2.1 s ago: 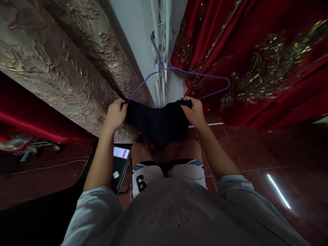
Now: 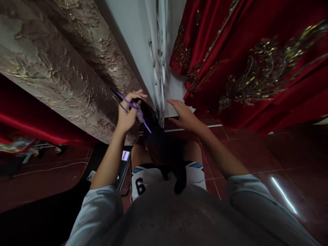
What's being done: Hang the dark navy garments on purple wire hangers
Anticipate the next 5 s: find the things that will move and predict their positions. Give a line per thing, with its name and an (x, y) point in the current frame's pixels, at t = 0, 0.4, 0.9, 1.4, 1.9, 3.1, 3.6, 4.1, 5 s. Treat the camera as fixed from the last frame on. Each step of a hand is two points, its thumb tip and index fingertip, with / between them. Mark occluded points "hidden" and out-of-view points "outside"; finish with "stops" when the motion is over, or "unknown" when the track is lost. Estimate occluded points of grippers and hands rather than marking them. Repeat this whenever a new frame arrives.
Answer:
dark navy garment: (160, 142) (138, 143) (162, 112) (164, 113) (168, 110) (161, 112) (166, 116) (173, 105) (167, 143)
purple wire hanger: (134, 109) (154, 104) (164, 75) stops
left hand: (142, 102)/(144, 101) (150, 112)/(155, 109) (143, 126)/(141, 123) (143, 134)/(141, 131) (168, 137)/(161, 134) (172, 134)/(173, 134) (164, 97)/(165, 97) (136, 118)/(135, 119) (158, 146)/(157, 148)
right hand: (167, 120)/(165, 102) (177, 117)/(181, 101) (196, 100)/(201, 73) (170, 126)/(174, 120) (167, 138)/(169, 146) (166, 88)/(167, 97) (169, 105)/(171, 110) (168, 121)/(168, 125) (159, 122)/(161, 124)

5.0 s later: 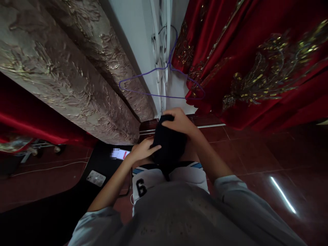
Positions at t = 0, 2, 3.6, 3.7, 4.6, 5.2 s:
dark navy garment: (169, 142) (173, 116) (170, 111) (171, 112) (169, 111) (172, 107)
left hand: (160, 145)/(159, 148) (135, 93)/(136, 91) (166, 129)/(166, 127) (170, 131)/(169, 128) (174, 139)/(175, 143) (179, 131)/(181, 128)

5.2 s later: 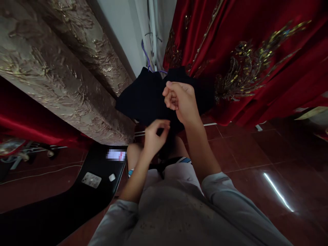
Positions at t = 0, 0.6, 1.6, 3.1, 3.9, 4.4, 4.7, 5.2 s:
dark navy garment: (160, 104) (160, 106) (165, 103) (151, 119) (150, 119) (160, 110) (165, 108) (157, 107)
purple wire hanger: (152, 70) (152, 70) (152, 70) (152, 70) (152, 70) (148, 72) (148, 70) (121, 79)
left hand: (168, 127)/(170, 124) (164, 101)/(162, 102) unknown
right hand: (164, 71)/(164, 94) (158, 73)/(155, 92) (152, 116)/(149, 122) (163, 103)/(167, 108) (165, 105)/(169, 110) (194, 90)/(195, 88) unknown

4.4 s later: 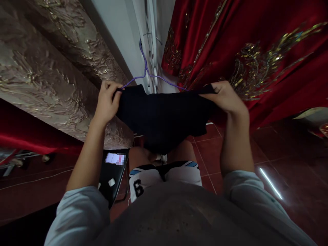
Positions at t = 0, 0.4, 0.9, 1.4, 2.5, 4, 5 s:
dark navy garment: (161, 116) (166, 114) (158, 113) (134, 155) (158, 114) (164, 108) (154, 128)
purple wire hanger: (149, 78) (148, 76) (118, 85) (140, 108) (158, 78) stops
left hand: (123, 91)/(126, 89) (128, 90)/(127, 83) (123, 87)/(126, 86) (154, 107)/(151, 92) (145, 134)/(132, 125) unknown

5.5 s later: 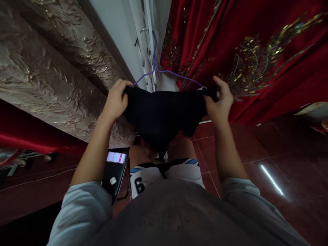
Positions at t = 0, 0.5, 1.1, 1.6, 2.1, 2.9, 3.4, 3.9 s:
dark navy garment: (163, 116) (163, 114) (156, 134) (149, 121) (158, 114) (158, 109) (159, 116) (163, 108)
purple wire hanger: (155, 73) (153, 74) (141, 100) (129, 93) (147, 76) stops
left hand: (131, 92)/(135, 87) (129, 82)/(125, 92) (143, 99)/(154, 101) (114, 96)/(112, 90) (147, 124)/(148, 121) (160, 132)/(159, 136) (154, 98)/(153, 95) unknown

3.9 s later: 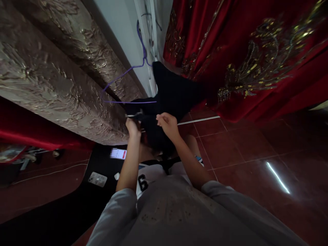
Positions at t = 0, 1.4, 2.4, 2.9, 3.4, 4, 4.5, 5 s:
dark navy garment: (167, 104) (157, 122) (168, 106) (164, 120) (149, 113) (165, 110) (161, 103) (159, 102)
purple wire hanger: (146, 68) (146, 68) (149, 64) (125, 85) (168, 65) (161, 65) stops
right hand: (157, 117)/(158, 121) (181, 97)/(187, 102) unknown

